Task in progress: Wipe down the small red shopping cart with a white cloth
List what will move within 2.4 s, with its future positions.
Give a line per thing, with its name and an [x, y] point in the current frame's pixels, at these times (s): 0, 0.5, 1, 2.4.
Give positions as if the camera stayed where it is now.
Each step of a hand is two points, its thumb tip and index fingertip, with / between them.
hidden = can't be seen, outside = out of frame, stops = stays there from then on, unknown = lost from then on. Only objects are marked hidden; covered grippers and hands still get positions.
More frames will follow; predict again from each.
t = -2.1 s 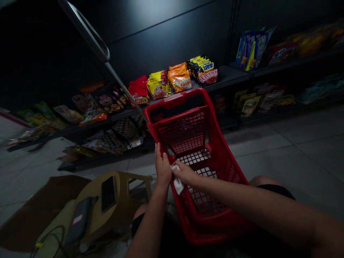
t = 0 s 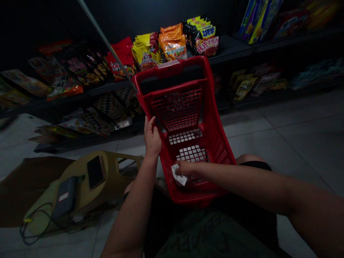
small red shopping cart: [185, 130] [190, 126] [193, 130] [189, 128]
white cloth: [178, 174] hidden hidden [209, 196]
left hand: [156, 127]/[155, 117] [160, 124]/[163, 117] [163, 125]/[165, 118] [163, 126]/[166, 123]

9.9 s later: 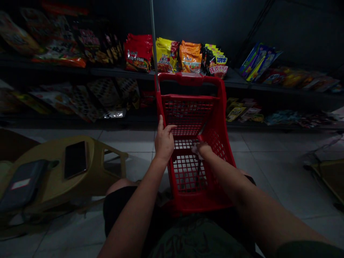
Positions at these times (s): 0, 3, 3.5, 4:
small red shopping cart: [195, 143] [197, 144] [190, 136] [188, 132]
white cloth: [196, 149] [180, 167] [174, 171] [174, 182]
left hand: [170, 133]/[177, 128] [173, 129]/[180, 127] [166, 125]/[172, 124] [163, 124]/[169, 121]
right hand: [190, 152]/[190, 148] [177, 173]/[175, 168] [178, 179]/[174, 174] [172, 187]/[170, 182]

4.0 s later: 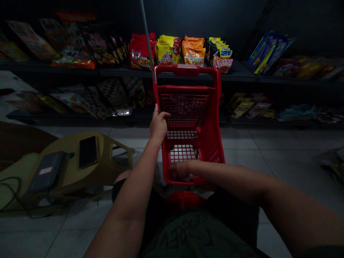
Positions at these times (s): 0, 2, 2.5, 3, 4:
small red shopping cart: [189, 127] [190, 127] [191, 130] [190, 128] [191, 137]
white cloth: [175, 174] hidden hidden [206, 138] [217, 142]
left hand: [164, 118]/[170, 116] [166, 120]/[170, 121] [166, 121]/[171, 121] [166, 121]/[171, 121] [162, 116]/[166, 111]

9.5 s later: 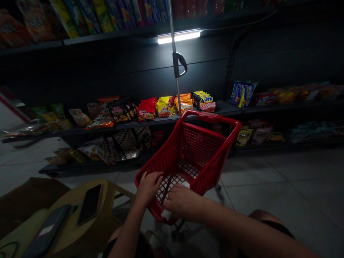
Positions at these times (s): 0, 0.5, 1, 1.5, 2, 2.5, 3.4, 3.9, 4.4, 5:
small red shopping cart: [189, 163] [187, 163] [191, 161] [193, 160] [196, 159] [202, 159] [193, 158] [187, 153] stops
white cloth: [169, 211] [219, 155] [167, 203] [203, 174] [198, 180] [186, 195] [218, 170] [216, 158] [198, 174] [186, 193]
left hand: [162, 177]/[164, 174] [158, 175]/[161, 174] [158, 173]/[160, 172] [161, 172]/[163, 172] [164, 169]/[165, 170] [169, 172]/[169, 173] [171, 174]/[171, 174] [168, 173]/[168, 174] stops
right hand: [173, 210]/[171, 205] [220, 159]/[215, 152] [169, 209]/[172, 199] [206, 177]/[201, 172] [197, 184]/[197, 177] [190, 195]/[187, 190] [218, 179]/[214, 171] [215, 158]/[218, 153] [197, 181]/[192, 175] [181, 206]/[174, 201]

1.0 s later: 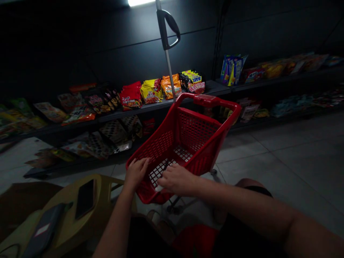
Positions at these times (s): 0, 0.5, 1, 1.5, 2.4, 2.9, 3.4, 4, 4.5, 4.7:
small red shopping cart: [182, 145] [184, 144] [188, 142] [193, 142] [184, 142] [178, 138] stops
white cloth: [160, 187] [194, 156] [190, 162] [178, 177] [208, 150] [207, 139] [189, 156] [178, 176] [175, 177] [168, 189]
left hand: [149, 161]/[152, 160] [152, 160]/[155, 159] [156, 156]/[157, 157] [161, 159]/[161, 159] [163, 160]/[164, 160] [159, 160]/[161, 160] [159, 160]/[160, 160] [158, 159]/[159, 159] stops
right hand: [163, 193]/[165, 183] [197, 158]/[192, 154] [189, 166]/[189, 159] [183, 177]/[179, 172] [208, 159]/[204, 152] [206, 139]/[208, 134] [189, 163]/[183, 159] [174, 188]/[167, 185] [175, 183]/[169, 178] [170, 193]/[163, 191]

